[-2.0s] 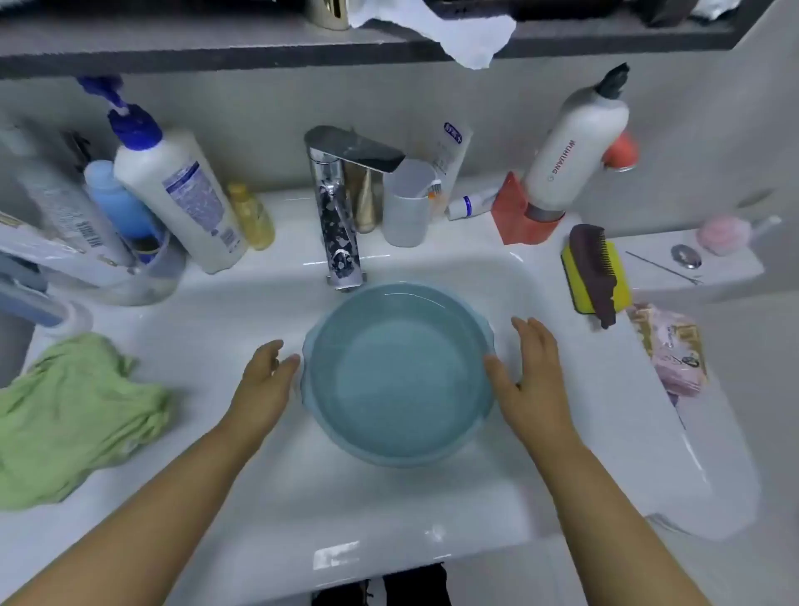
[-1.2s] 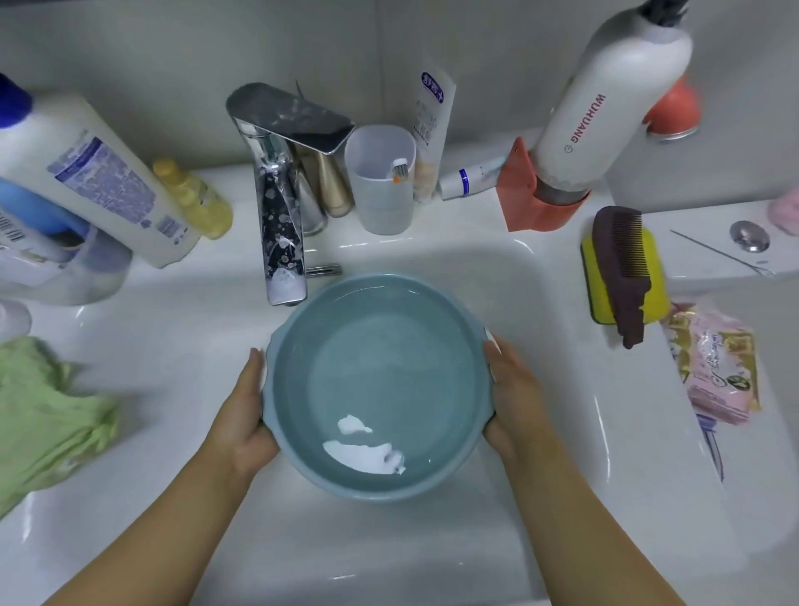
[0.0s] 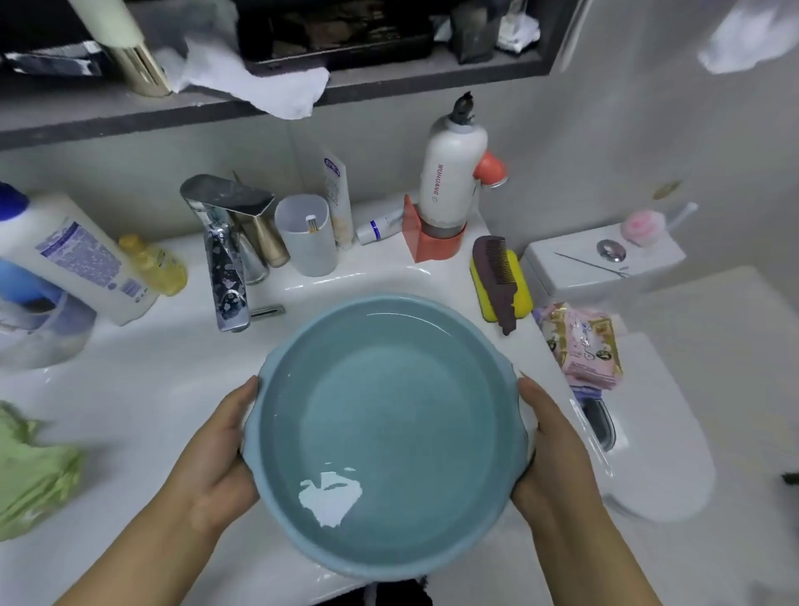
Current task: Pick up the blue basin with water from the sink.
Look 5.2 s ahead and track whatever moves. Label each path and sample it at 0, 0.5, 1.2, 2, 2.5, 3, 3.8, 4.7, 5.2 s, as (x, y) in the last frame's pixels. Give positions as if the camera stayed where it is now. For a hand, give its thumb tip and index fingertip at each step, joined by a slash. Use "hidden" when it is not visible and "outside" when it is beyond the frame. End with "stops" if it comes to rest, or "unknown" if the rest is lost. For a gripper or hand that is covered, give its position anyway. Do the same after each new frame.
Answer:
blue plastic basin: (387, 436) (476, 505) outside outside outside outside outside outside (698, 335)
left hand: (262, 391)/(302, 376) (368, 376)/(400, 384) (742, 594)/(745, 591) outside outside outside outside (783, 280)/(784, 287) (661, 325)/(662, 321)
right hand: (515, 378)/(498, 363) (668, 520)/(632, 480) outside outside outside outside outside outside (720, 318)/(713, 318)

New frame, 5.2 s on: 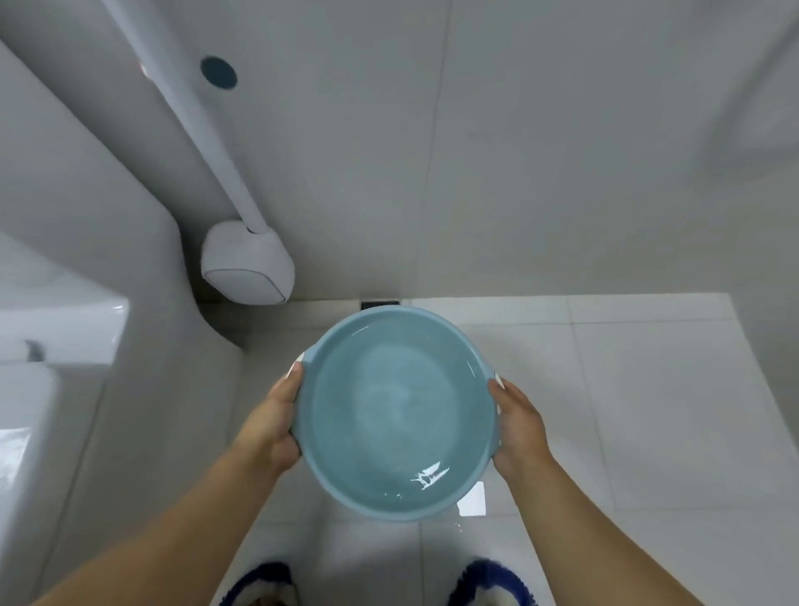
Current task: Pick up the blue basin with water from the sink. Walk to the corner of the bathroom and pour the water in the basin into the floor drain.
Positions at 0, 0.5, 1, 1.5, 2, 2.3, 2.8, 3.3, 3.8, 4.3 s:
blue plastic basin: (396, 412) (380, 410) (380, 406) (380, 409) (380, 407) (380, 403) (379, 400) (381, 397) stops
left hand: (302, 362)/(326, 355) (313, 376)/(321, 385) (312, 376)/(306, 390) (308, 370)/(312, 386) (307, 365)/(308, 385) (306, 359)/(315, 377) (306, 358)/(316, 374) (307, 356)/(319, 374) (311, 355)/(321, 369) (312, 354)/(321, 367)
right hand: (484, 384)/(477, 379) (444, 391)/(436, 395) (446, 374)/(447, 388) (450, 371)/(447, 391) (451, 368)/(453, 389) (450, 363)/(453, 385) (449, 359)/(453, 381) (450, 357)/(452, 377) stops

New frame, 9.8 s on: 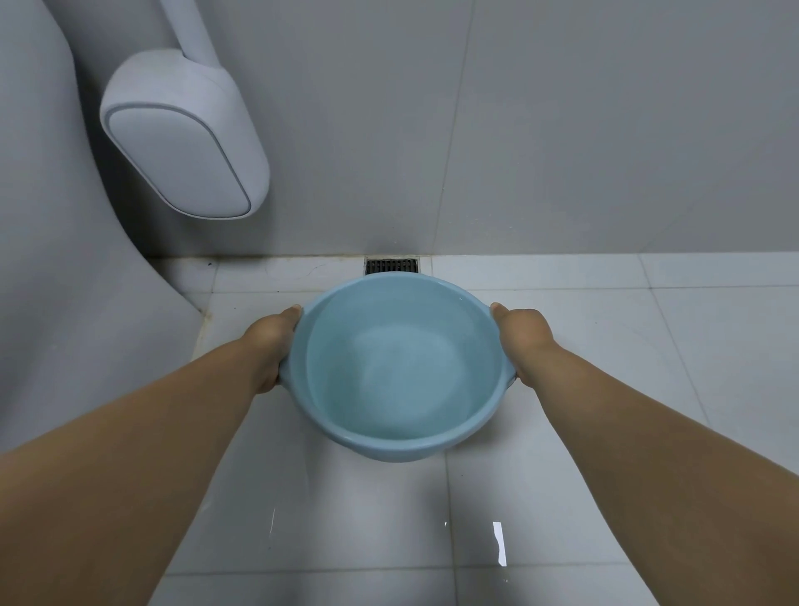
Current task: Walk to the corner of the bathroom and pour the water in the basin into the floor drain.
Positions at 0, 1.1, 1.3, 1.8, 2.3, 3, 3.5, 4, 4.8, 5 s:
left hand: (297, 308)/(318, 330) (294, 308)/(302, 345) (294, 306)/(303, 342) (295, 307)/(305, 339) (298, 305)/(311, 335) stops
right hand: (504, 321)/(502, 336) (494, 308)/(503, 334) stops

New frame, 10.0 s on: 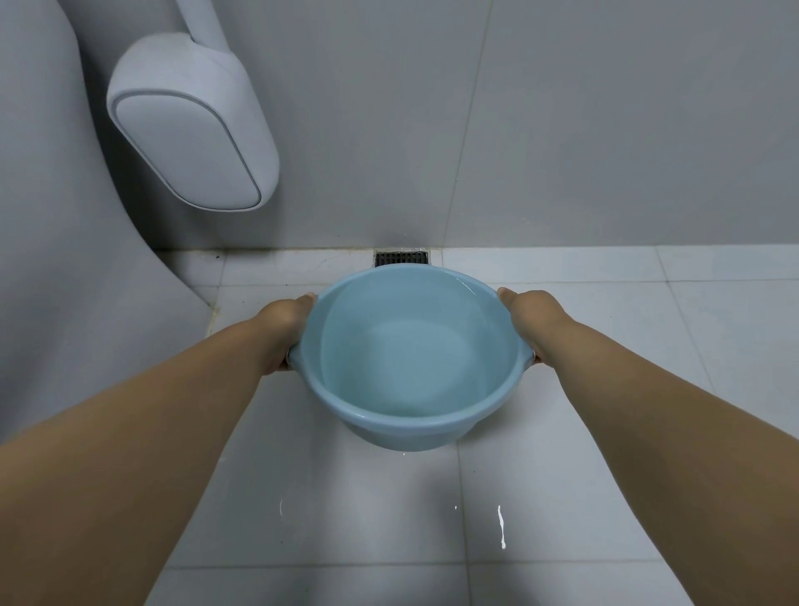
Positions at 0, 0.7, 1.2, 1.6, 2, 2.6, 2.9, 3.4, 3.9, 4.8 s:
left hand: (310, 295)/(327, 323) (310, 293)/(327, 322) (311, 294)/(327, 320) (311, 294)/(327, 320) (311, 294)/(327, 320) (310, 292)/(327, 319) (311, 292)/(329, 318) (313, 298)/(329, 322) (312, 299)/(328, 320) (310, 294)/(323, 303)

